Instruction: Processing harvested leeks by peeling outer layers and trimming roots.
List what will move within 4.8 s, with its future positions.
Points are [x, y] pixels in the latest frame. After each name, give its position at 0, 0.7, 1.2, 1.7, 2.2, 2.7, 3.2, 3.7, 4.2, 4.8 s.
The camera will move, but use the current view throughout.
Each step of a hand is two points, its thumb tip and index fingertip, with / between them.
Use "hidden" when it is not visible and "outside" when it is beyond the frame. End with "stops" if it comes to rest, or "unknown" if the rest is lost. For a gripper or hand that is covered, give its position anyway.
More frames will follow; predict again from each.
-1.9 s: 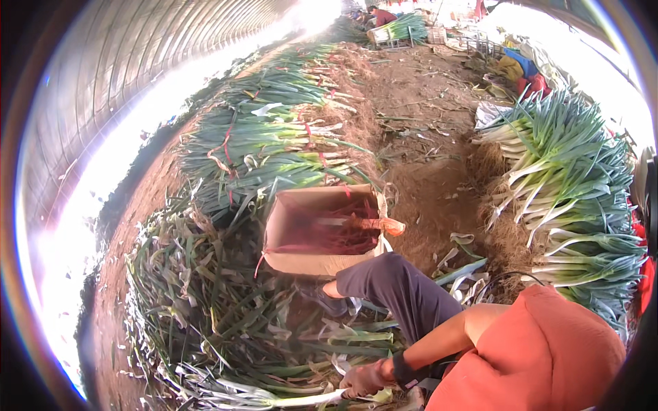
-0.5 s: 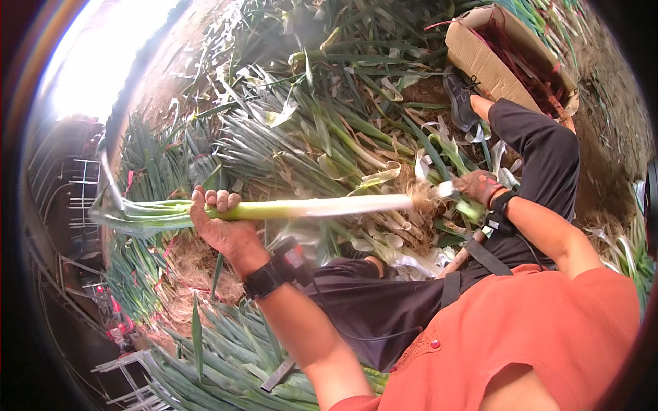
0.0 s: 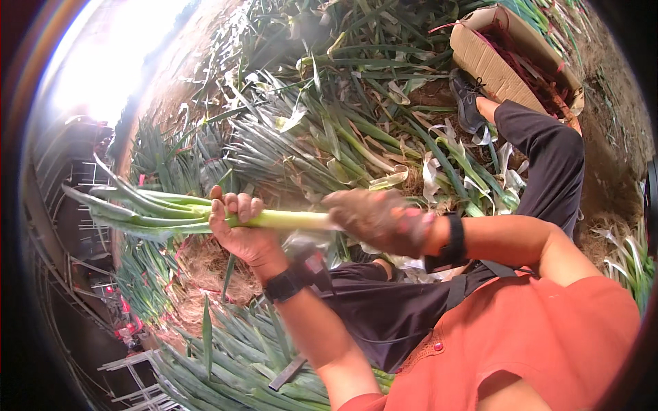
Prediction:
leek with long white stalk: [272, 219] [268, 221] [270, 220] [273, 222] [278, 215] [530, 115] hidden hidden hidden hidden
left hand: [213, 204]/[217, 188] [217, 209]/[221, 180] [220, 205]/[225, 175] [219, 211]/[221, 179] [226, 196]/[228, 181] [325, 139]/[334, 129] [337, 153]/[348, 147] [302, 167]/[316, 161] [294, 198]/[307, 190] [289, 227]/[301, 216]
right hand: [343, 214]/[338, 212] [335, 217]/[332, 222] [344, 225]/[346, 226] [382, 174]/[375, 176] [426, 172]/[416, 159] [532, 123]/[512, 121] unknown

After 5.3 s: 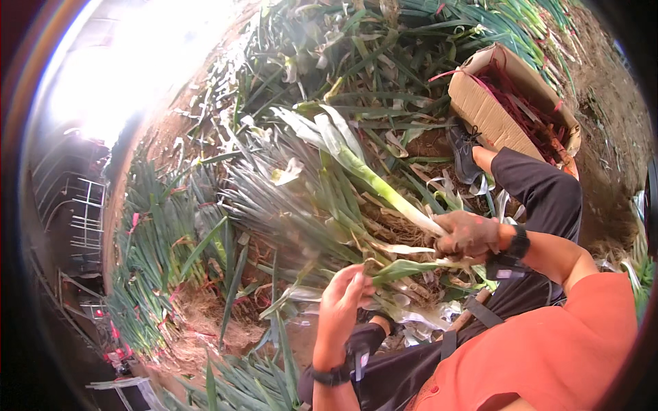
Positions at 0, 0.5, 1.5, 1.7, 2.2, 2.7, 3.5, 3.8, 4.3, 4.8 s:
slender curved leek: [375, 183] [371, 244] [359, 226] [360, 235] [359, 237] [356, 243] [363, 239] [366, 238] [329, 254] [255, 299]
left hand: [361, 277]/[363, 268] [356, 234]/[357, 229] [471, 285]/[473, 271] [420, 255]/[421, 257] [355, 238]/[369, 232] [359, 236]/[365, 234] [393, 244]/[403, 251] [433, 287]/[436, 290] [332, 243]/[345, 251] [234, 281]/[249, 293]
right hand: [441, 250]/[437, 248] [470, 268]/[461, 254] [438, 250]/[433, 263] [440, 252]/[434, 265] [441, 265]/[429, 280] [437, 267]/[426, 284] [430, 250]/[436, 263] [429, 236]/[435, 245] [409, 263]/[417, 269] [441, 267]/[439, 243]

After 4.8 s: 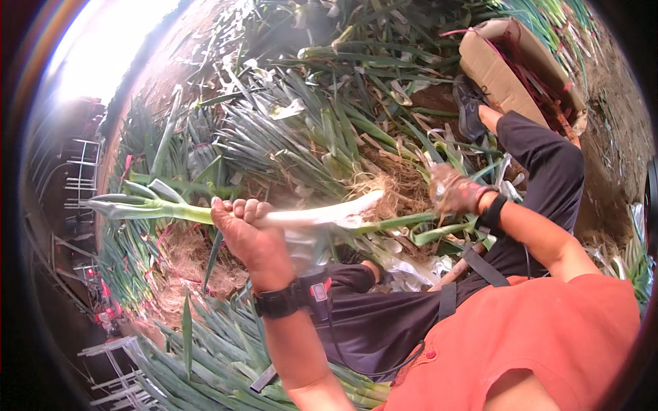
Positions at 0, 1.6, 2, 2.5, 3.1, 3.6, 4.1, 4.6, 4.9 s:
slender curved leek: [239, 217] [227, 195] [229, 221] [265, 172] [326, 136] [310, 146] [311, 152] [307, 126] [313, 136]
left hand: [218, 197]/[232, 210] [236, 180]/[237, 181] [206, 206]/[216, 211] [274, 158]/[279, 155] [298, 137]/[304, 129] [285, 144]/[286, 139] [295, 151]/[297, 145] [413, 188]/[415, 184] [252, 148]/[279, 120]
right hand: [436, 214]/[435, 190] [330, 227]/[333, 215] [440, 175]/[444, 175] [357, 210]/[358, 181] [454, 200]/[452, 198] [435, 201]/[438, 194] [435, 213]/[438, 211] [421, 202]/[416, 226] [428, 216]/[414, 240]

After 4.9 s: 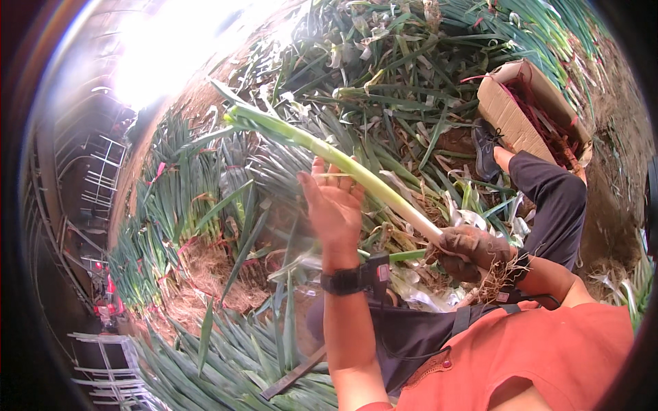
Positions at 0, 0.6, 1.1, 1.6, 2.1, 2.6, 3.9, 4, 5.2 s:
slender curved leek: [355, 170] [333, 198] [336, 195] [339, 201] [348, 162] [339, 201] [314, 180] [312, 185] [331, 174]
left hand: [303, 174]/[324, 154] [300, 181]/[313, 172] [303, 184]/[299, 158] [305, 177]/[310, 170] [423, 240]/[427, 240] [320, 181]/[305, 179] [345, 177]/[345, 177] [329, 176]/[329, 175] [398, 180]/[397, 178]
right hand: [443, 237]/[431, 259] [431, 254]/[423, 278] [435, 248]/[425, 274] [435, 257]/[428, 283] [447, 230]/[436, 251] [433, 245]/[433, 255] [427, 240]/[416, 234] [459, 256]/[451, 249] [439, 184]/[432, 172]

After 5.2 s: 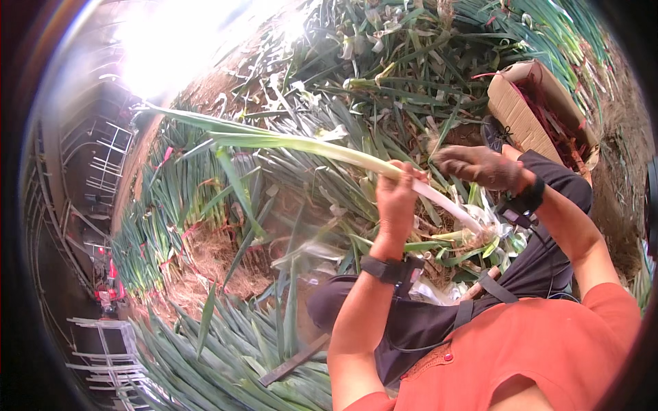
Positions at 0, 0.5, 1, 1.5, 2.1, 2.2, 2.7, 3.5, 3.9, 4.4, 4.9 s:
slender curved leek: [344, 156] [426, 153] [614, 150] hidden hidden hidden hidden hidden hidden hidden hidden
thick leek with dry outer skin: hidden hidden hidden hidden hidden hidden [410, 163] [518, 138] [451, 123] [365, 160] [294, 181]
left hand: [411, 166]/[410, 164] [353, 165]/[324, 159] [315, 168]/[307, 164] [351, 152]/[342, 148] [258, 204]/[243, 208] [242, 224]/[225, 231] [291, 218]/[277, 212] [338, 204]/[324, 188] [355, 171]/[356, 165] [351, 159]/[355, 155] [261, 185]/[266, 171]
right hand: [451, 172]/[444, 161] [460, 190]/[462, 190] [616, 196]/[609, 199] unknown

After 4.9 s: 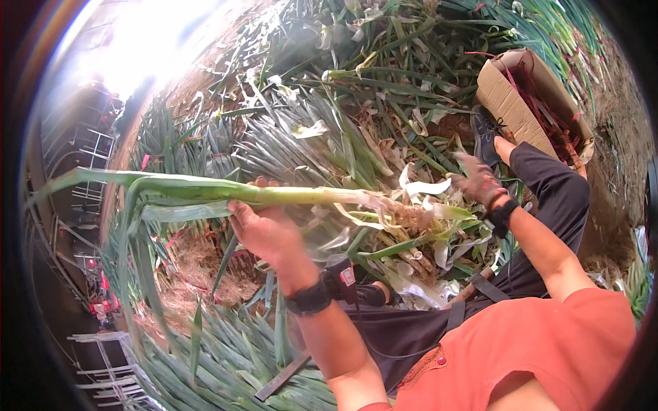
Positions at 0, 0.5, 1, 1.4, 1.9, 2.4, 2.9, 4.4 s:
thick leek with dry outer skin: [267, 195] [241, 247] [269, 234] [282, 238] [261, 226] [291, 201] [305, 197] [366, 216]
left hand: [232, 204]/[236, 186] [172, 255]/[183, 244] [189, 248]/[197, 234] [209, 246]/[222, 232] [213, 227]/[223, 213] [269, 196]/[266, 188] [289, 192]/[291, 180] [377, 205]/[374, 208]
right hand: [452, 182]/[458, 161] [480, 232]/[481, 229] [400, 260]/[398, 243] [441, 228]/[442, 226] [400, 232]/[404, 208] [406, 246]/[405, 235] [411, 257]/[407, 263] [423, 250]/[422, 238]

